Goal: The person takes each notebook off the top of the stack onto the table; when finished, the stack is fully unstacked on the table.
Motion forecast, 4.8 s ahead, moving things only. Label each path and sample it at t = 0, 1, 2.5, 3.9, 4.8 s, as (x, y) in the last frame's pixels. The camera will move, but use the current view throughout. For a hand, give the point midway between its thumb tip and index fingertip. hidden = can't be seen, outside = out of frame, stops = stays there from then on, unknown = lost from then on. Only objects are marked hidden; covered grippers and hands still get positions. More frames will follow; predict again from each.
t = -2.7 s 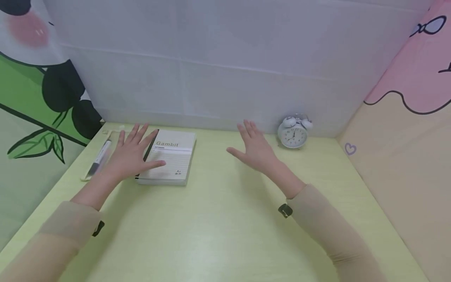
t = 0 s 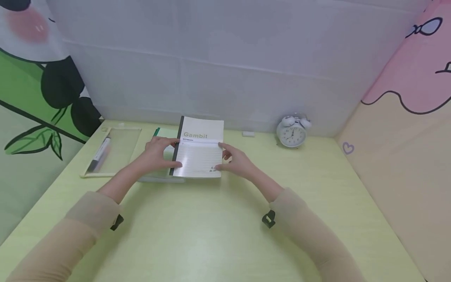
beige Gambit notebook: (199, 146) (219, 163) stops
green Gambit notebook: (165, 136) (165, 136) (165, 136) (169, 151) (194, 145)
left hand: (175, 152) (196, 173) (152, 152) (147, 152) (167, 148)
right hand: (212, 155) (228, 173) (198, 162) (179, 162) (204, 155)

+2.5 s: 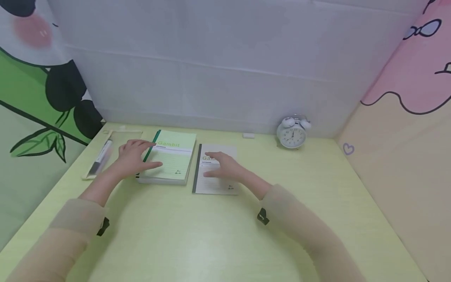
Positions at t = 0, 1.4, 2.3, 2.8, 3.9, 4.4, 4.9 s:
green Gambit notebook: (168, 156) (170, 155) (194, 148) (220, 149) (264, 165) (263, 169) (263, 170)
left hand: (153, 154) (149, 154) (169, 150) (194, 153) (241, 171) (240, 175) (241, 175)
right hand: (199, 163) (180, 163) (205, 156) (232, 157) (275, 173) (274, 177) (272, 177)

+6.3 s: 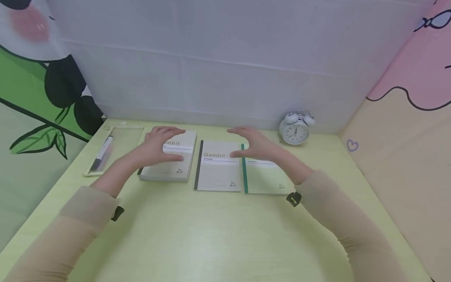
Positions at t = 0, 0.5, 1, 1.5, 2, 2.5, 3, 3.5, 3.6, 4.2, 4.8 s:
beige Gambit notebook: (169, 154) (169, 154) (169, 154) (175, 151) (175, 150) (181, 146) (194, 139) (214, 136) (218, 137) (252, 135) (291, 142)
left hand: (178, 145) (153, 148) (149, 153) (149, 156) (149, 154) (154, 148) (166, 144) (184, 142) (189, 142) (223, 142) (261, 154)
right hand: (223, 143) (200, 146) (185, 155) (180, 162) (181, 163) (189, 156) (204, 147) (225, 144) (230, 144) (265, 143) (306, 152)

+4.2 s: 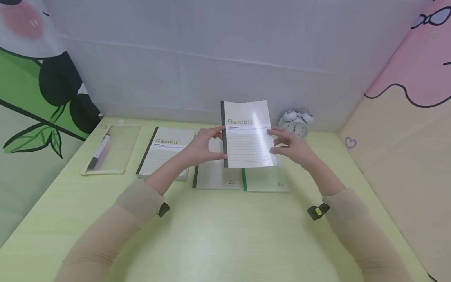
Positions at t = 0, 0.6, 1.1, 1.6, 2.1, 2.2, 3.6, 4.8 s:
beige Gambit notebook: (248, 133) (288, 141) (307, 162) (310, 172) (308, 168) stops
left hand: (220, 141) (259, 152) (273, 174) (279, 180) (281, 177) (281, 177) (254, 158) (159, 141)
right hand: (262, 141) (304, 150) (322, 168) (323, 177) (320, 174) (319, 174) (293, 144) (223, 137)

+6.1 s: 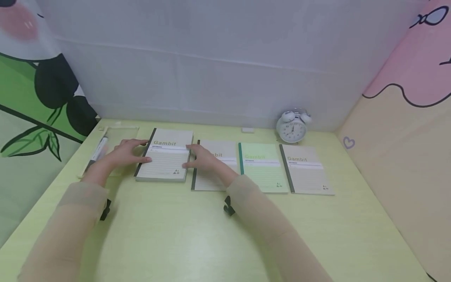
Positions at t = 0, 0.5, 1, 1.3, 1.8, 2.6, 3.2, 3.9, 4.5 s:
beige Gambit notebook: (166, 154) (166, 153) (167, 150) (169, 149) (167, 151) (161, 188) (153, 219) (147, 222) (147, 221)
left hand: (145, 149) (146, 148) (146, 143) (147, 141) (143, 142) (141, 175) (136, 205) (131, 209) (135, 176)
right hand: (179, 154) (180, 155) (181, 153) (184, 151) (184, 151) (179, 180) (173, 206) (168, 208) (172, 180)

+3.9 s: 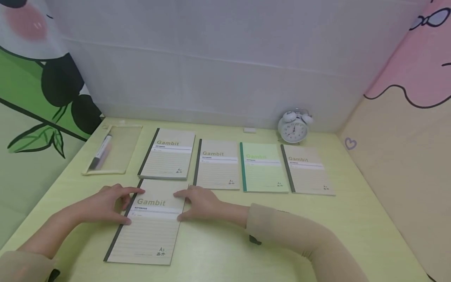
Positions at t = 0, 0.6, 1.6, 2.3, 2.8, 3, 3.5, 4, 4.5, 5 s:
beige Gambit notebook: (168, 153) (168, 153) (168, 153) (168, 152) (170, 149) (173, 143) (179, 138) (188, 136) (198, 156) (210, 188)
left hand: (133, 206) (138, 174) (150, 153) (150, 152) (152, 145) (152, 141) (157, 133) (166, 135) (181, 155) (189, 184)
right hand: (170, 206) (175, 178) (183, 156) (180, 158) (182, 156) (185, 153) (193, 144) (204, 142) (219, 159) (228, 188)

